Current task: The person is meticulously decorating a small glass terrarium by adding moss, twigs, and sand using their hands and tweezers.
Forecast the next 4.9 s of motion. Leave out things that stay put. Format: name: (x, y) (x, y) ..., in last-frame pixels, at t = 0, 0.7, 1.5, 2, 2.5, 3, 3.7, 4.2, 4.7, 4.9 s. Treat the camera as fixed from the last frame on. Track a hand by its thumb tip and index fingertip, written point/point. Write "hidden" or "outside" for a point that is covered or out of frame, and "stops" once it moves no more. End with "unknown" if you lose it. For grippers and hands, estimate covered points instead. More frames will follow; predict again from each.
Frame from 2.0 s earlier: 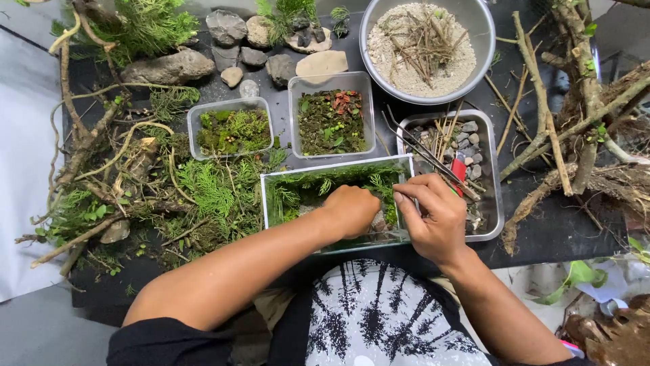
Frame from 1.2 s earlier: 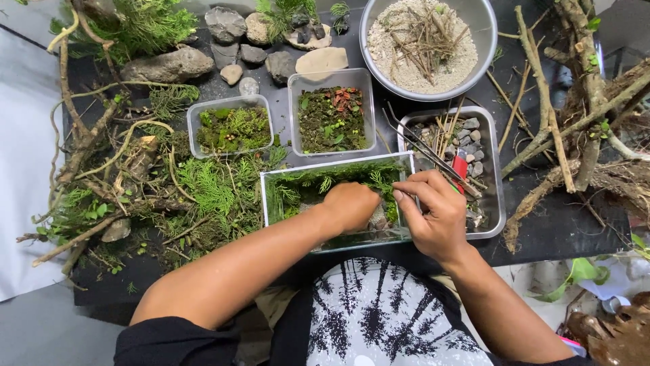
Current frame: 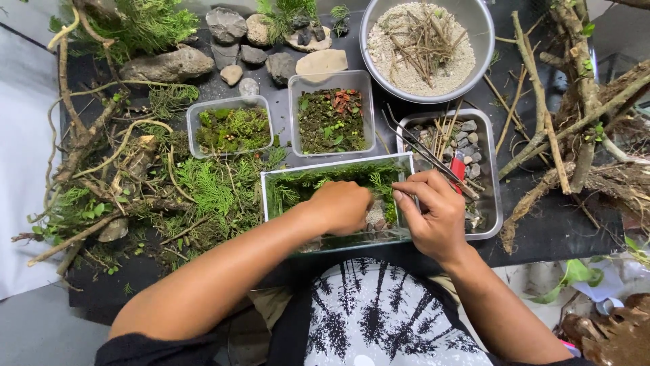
handful of small pinkish pebbles: hidden (336, 208) (342, 208) (339, 206) (347, 215) (363, 207) hidden hidden hidden hidden
left hand: (364, 216)/(357, 217) (310, 164)/(357, 173) (314, 173)/(358, 180) (333, 177)/(356, 182) (347, 175)/(369, 178) (359, 178)/(383, 184) (359, 214)/(353, 216) stops
right hand: (397, 188)/(392, 184) (359, 219)/(357, 212) (339, 233)/(338, 234) (385, 152)/(385, 117) (354, 219)/(352, 203) (368, 203)/(367, 200) (390, 189)/(389, 186) stops

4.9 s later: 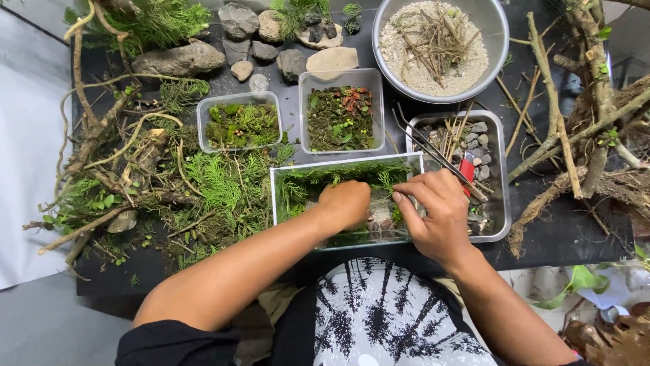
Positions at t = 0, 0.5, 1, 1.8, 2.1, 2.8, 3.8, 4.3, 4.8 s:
left hand: (365, 214)/(358, 215) (362, 215)/(352, 219) (328, 160)/(374, 167) (365, 205)/(361, 197) (359, 206)/(367, 207) (356, 205)/(354, 210) (350, 208)/(343, 216) stops
right hand: (395, 191)/(393, 190) (396, 191)/(393, 189) (366, 221)/(368, 208) (369, 212)/(366, 201) (382, 200)/(382, 188) stops

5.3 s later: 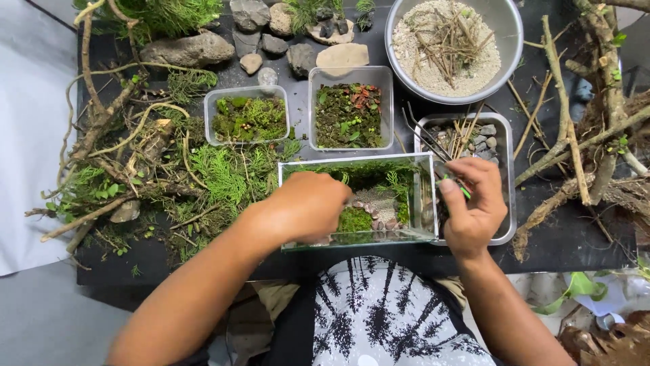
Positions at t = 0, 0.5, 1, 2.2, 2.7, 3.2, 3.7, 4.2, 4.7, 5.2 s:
left hand: (333, 208)/(336, 211) (322, 126)/(328, 123) (331, 103)/(335, 104) (352, 198)/(360, 194) (357, 199)/(363, 194) stops
right hand: (443, 177)/(447, 166) (419, 199)/(446, 165) (423, 198)/(440, 166) (485, 194)/(480, 185) (485, 190)/(486, 199) (484, 201)/(487, 210) (488, 189)/(480, 187) (492, 199)/(489, 204) (488, 191)/(487, 177) (481, 174)/(476, 183)

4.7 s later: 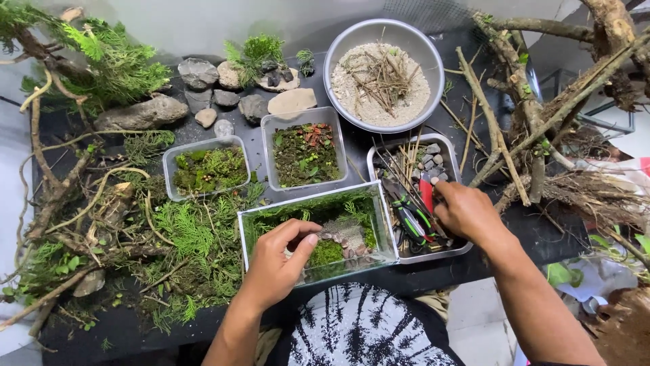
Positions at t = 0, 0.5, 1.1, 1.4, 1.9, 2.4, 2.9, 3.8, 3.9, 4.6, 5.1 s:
left hand: (314, 238)/(321, 230) (314, 238)/(321, 230) (314, 238)/(322, 230) (313, 239)/(321, 230) (316, 241)/(323, 231) (316, 237)/(323, 234) (338, 229)/(342, 230) (329, 236)/(329, 233) (326, 232)/(328, 231) (312, 237)/(308, 248) (308, 249)/(303, 253)
right hand: (442, 205)/(439, 192) (432, 190)/(430, 198) (423, 184)/(422, 174) (424, 186)/(431, 186) (423, 187)/(427, 188) (422, 185)/(426, 182) (366, 234)/(368, 228) (334, 241)/(334, 235) (337, 236)/(336, 231) (341, 232)/(340, 232) (341, 232)/(340, 233)

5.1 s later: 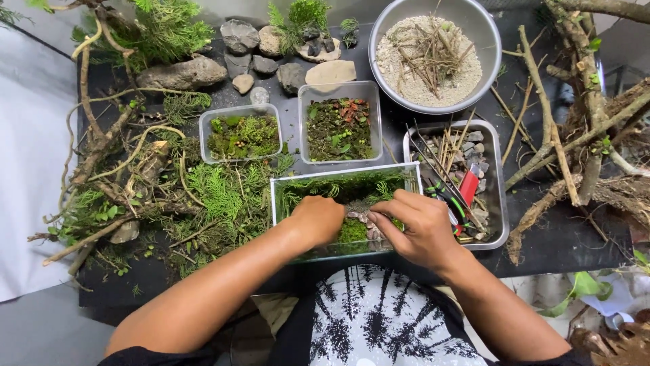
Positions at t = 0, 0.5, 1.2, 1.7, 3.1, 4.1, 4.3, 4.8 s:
left hand: (332, 226)/(327, 230) (330, 227)/(335, 220) (328, 229)/(323, 233) (332, 229)/(339, 213) (332, 232)/(341, 222) (346, 187)/(364, 190) (330, 182)/(350, 202) (302, 202)/(317, 182)
right hand: (372, 212)/(371, 213) (371, 211)/(370, 212) (372, 210)/(370, 211) (371, 210)/(370, 211) (371, 210)/(370, 211) (380, 221)/(365, 208) (344, 245)/(330, 206) (453, 188)/(457, 180)

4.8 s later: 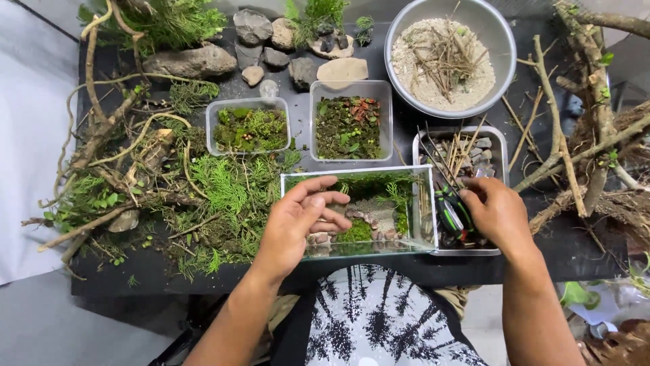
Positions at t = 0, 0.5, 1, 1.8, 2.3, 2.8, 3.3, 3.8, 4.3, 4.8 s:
long curved metal tweezers: (450, 178) (453, 179) (491, 168) (419, 195) (371, 213) (374, 215) (345, 209) (355, 211) (358, 213) (375, 215)
small green moss clump: hidden hidden hidden hidden hidden (325, 210) (322, 214) (319, 218) (316, 221) (311, 220)
left hand: (319, 199)/(334, 179) (315, 204)/(326, 214) (308, 208)/(320, 213) (310, 203)/(320, 209) (310, 203)/(322, 209) (306, 205)/(318, 206) (293, 201)/(306, 198) (295, 200)/(308, 198) (292, 203)/(305, 192) (292, 214)/(306, 200)
right hand: (463, 192)/(466, 184) (462, 193)/(464, 188) (507, 197)/(523, 167) (395, 219)/(395, 229) (407, 222)/(405, 232) (427, 221)/(411, 214) (380, 213)/(384, 224) (398, 224)/(401, 228) (396, 223)/(395, 225) (423, 230)/(413, 217)

